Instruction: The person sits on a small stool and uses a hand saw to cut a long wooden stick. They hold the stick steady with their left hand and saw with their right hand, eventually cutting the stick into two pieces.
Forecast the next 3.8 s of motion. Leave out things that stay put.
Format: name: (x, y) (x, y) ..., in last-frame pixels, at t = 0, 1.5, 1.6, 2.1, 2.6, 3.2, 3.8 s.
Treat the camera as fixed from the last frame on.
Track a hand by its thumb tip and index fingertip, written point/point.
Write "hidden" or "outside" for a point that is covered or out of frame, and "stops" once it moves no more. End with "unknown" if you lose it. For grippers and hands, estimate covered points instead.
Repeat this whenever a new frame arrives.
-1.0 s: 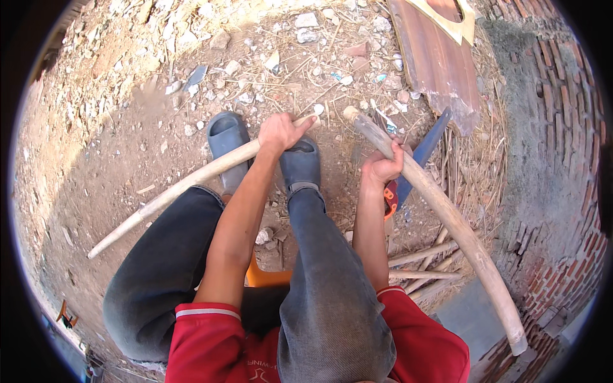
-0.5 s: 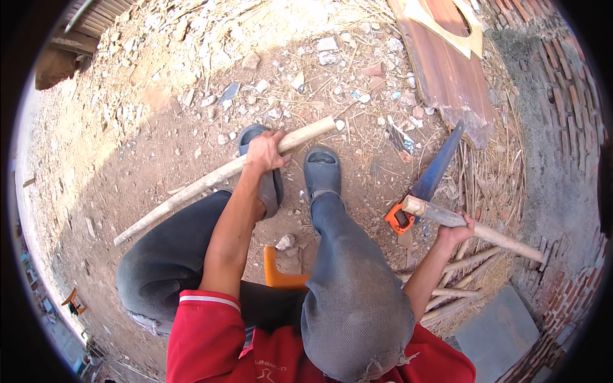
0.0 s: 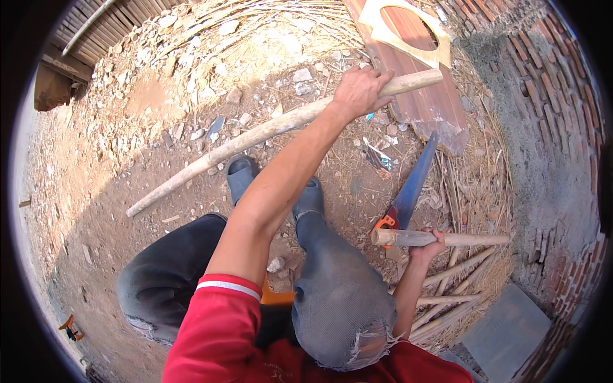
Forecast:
long pale wooden stick: (283, 124) (294, 126) (294, 126) (294, 126) (294, 126) (292, 128) (298, 130)
shorter wooden stick: (443, 239) (345, 145) (346, 144) (339, 130) (337, 126) (419, 173) (437, 242)
left hand: (385, 100)/(382, 76) (242, 162)/(247, 165) (251, 166)/(252, 164) (249, 150)/(246, 148) (250, 141)/(248, 143) (261, 141)/(252, 128) (289, 139)/(281, 129)
right hand: (436, 231)/(436, 230) (307, 141)/(303, 150) (305, 139)/(302, 149) (303, 147)/(302, 148) (308, 150)/(307, 152) (402, 177)/(406, 176) (424, 252)/(442, 251)

